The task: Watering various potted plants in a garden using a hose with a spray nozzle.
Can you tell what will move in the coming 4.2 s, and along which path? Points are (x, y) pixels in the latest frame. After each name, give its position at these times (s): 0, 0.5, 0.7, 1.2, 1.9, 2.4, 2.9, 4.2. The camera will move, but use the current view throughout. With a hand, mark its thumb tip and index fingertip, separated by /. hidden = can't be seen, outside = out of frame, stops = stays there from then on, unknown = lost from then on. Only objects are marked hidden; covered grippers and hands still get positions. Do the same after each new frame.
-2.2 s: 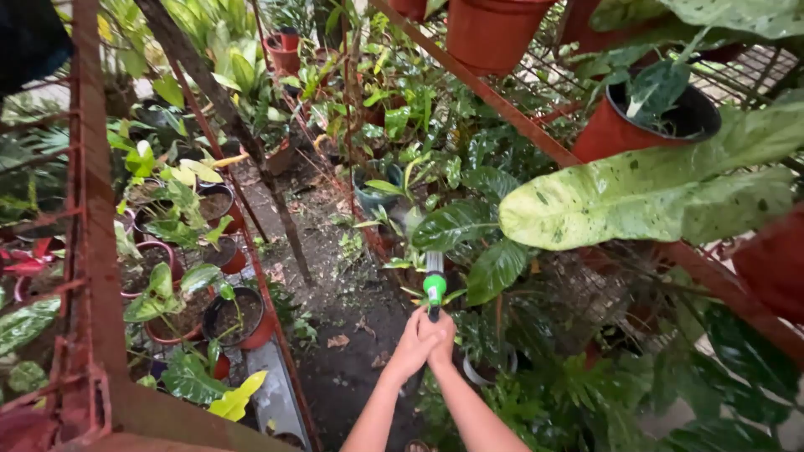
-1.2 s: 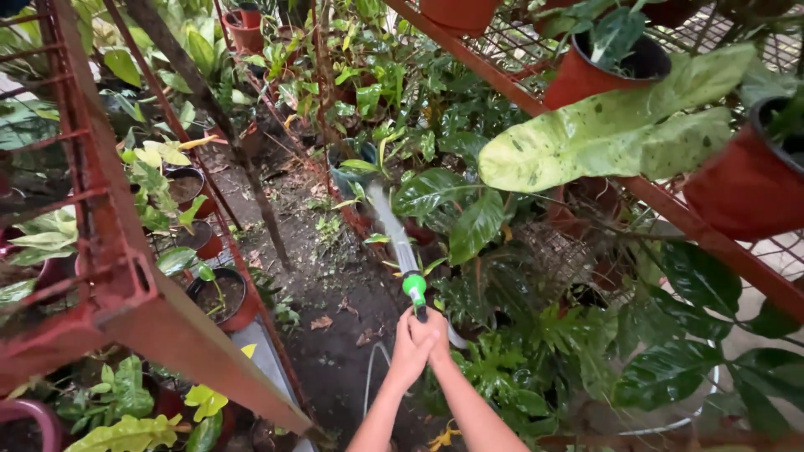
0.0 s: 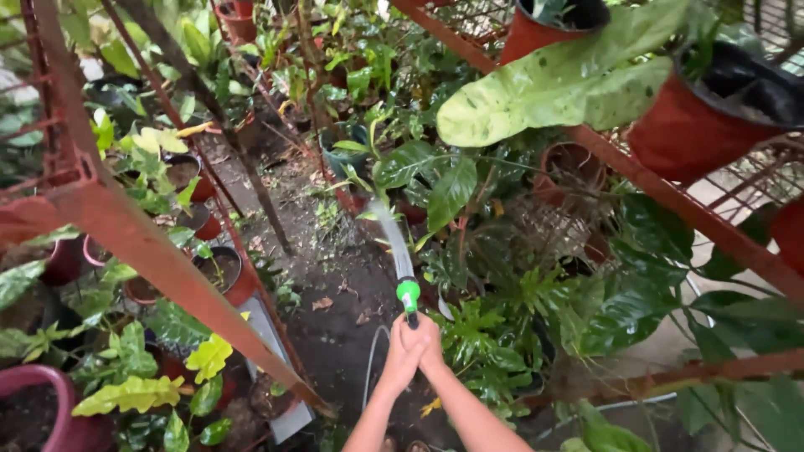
green spray nozzle on a garden hose: (408, 295) (407, 315) (415, 319) (457, 305) (505, 286) (485, 286) (513, 297) (549, 270)
left hand: (426, 336)/(407, 312) (425, 355)/(407, 332) (426, 357)/(412, 336) (464, 357)/(452, 320) (519, 338)/(497, 303) (493, 335)/(477, 302) (515, 364)/(505, 315) (550, 395)/(533, 293)
right hand: (415, 317)/(416, 326) (412, 338)/(413, 346) (411, 340)/(412, 349) (442, 333)/(443, 342) (498, 311)/(497, 321) (479, 308)/(479, 318) (487, 324)/(488, 335) (510, 304)/(518, 327)

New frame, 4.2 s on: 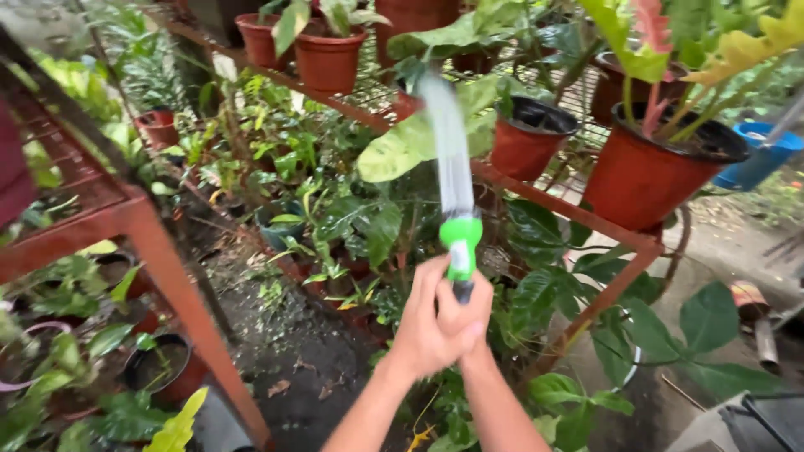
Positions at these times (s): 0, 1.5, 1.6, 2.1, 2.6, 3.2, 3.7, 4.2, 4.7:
green spray nozzle on a garden hose: (461, 244) (330, 123) (326, 133) (306, 170) (314, 174) (304, 198) (259, 289) (254, 315) (247, 322)
left hand: (481, 322)/(453, 257) (420, 221)/(324, 157) (420, 228)/(316, 166) (400, 241)/(292, 195) (403, 243)/(298, 195) (389, 255)/(300, 217) (340, 308)/(270, 305) (322, 334)/(263, 334) (316, 339)/(257, 341)
right hand: (445, 282)/(454, 296) (332, 183)/(353, 197) (321, 192)/(341, 206) (310, 246)/(321, 251) (295, 245)/(321, 253) (308, 255)/(327, 259) (281, 323)/(293, 323) (284, 344)/(303, 331) (266, 351)/(274, 351)

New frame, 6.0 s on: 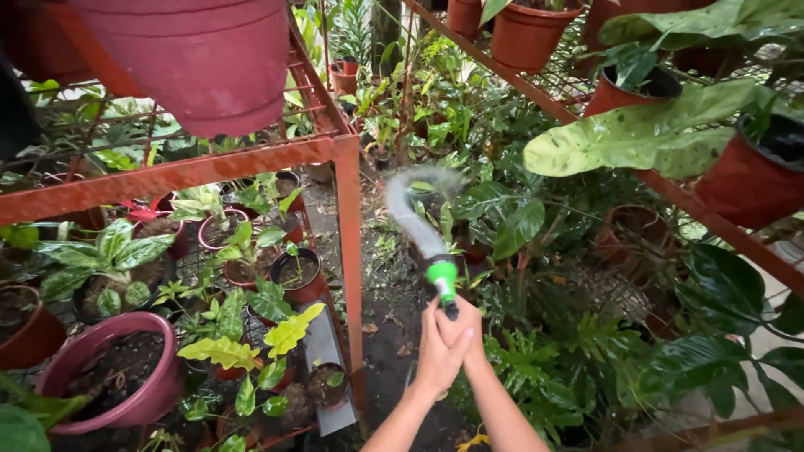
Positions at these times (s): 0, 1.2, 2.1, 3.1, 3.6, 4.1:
green spray nozzle on a garden hose: (442, 279) (458, 291) (450, 280) (521, 438) outside outside
left hand: (470, 327)/(440, 294) (476, 326)/(453, 299) (473, 285)/(460, 279) outside/(513, 429) outside outside
right hand: (441, 312)/(449, 318) (445, 311)/(446, 303) (451, 294)/(447, 285) (498, 450)/outside outside outside

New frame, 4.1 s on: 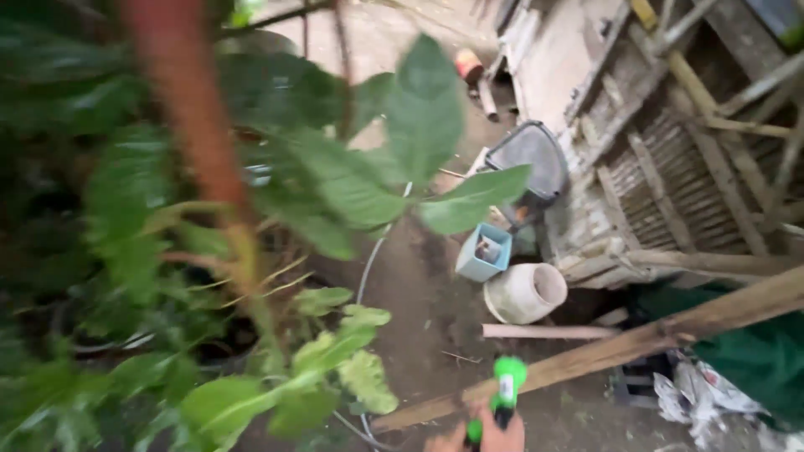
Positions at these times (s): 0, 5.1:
green spray nozzle on a garden hose: (507, 380) outside
right hand: (479, 408)/(478, 416) outside

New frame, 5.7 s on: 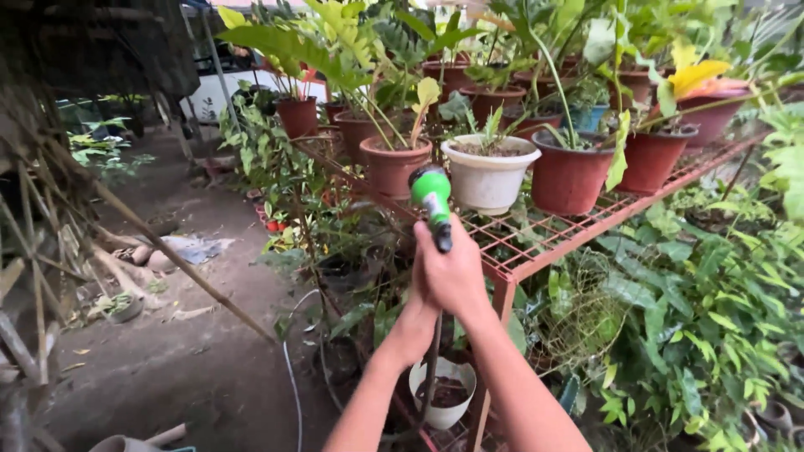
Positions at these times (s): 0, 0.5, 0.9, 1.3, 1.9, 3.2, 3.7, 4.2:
green spray nozzle on a garden hose: (433, 198) (436, 125) (419, 164) (441, 156) (456, 232) (473, 279) (585, 379) (643, 402)
left hand: (442, 284)/(423, 239) (409, 207)/(421, 188) (435, 207)/(425, 174) (448, 208)/(438, 178) (466, 299)/(453, 244) (461, 329)/(457, 304) unknown
right hand: (419, 228)/(428, 238) (423, 157)/(427, 175) (410, 198)/(416, 199) (424, 194)/(433, 198) (443, 262)/(450, 266) (462, 305)/(463, 309) (584, 419)/(574, 415) (638, 451)/(615, 419)

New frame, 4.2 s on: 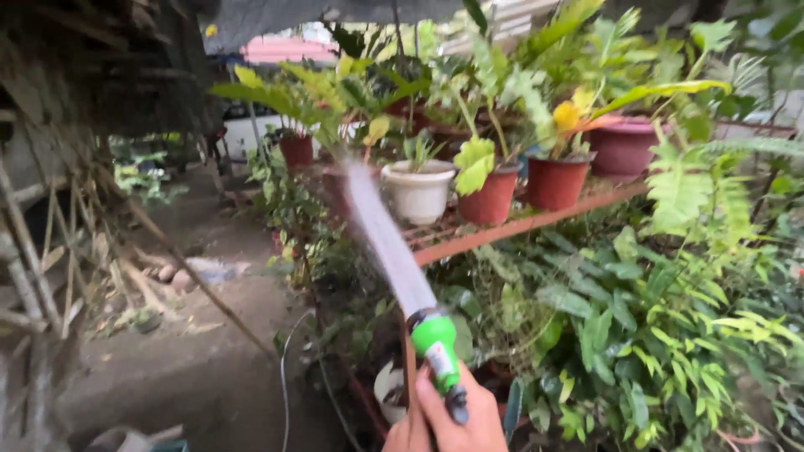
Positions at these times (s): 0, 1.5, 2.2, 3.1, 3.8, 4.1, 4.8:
green spray nozzle on a garden hose: (436, 349) (411, 258) (389, 208) (406, 228) (406, 246) (402, 248) (396, 272)
right hand: (419, 380)/(420, 364) (385, 289)/(395, 296) (375, 232)/(391, 243) (391, 250)/(402, 258) (393, 269)/(407, 270) (382, 275)/(397, 279) (372, 300)/(388, 302)

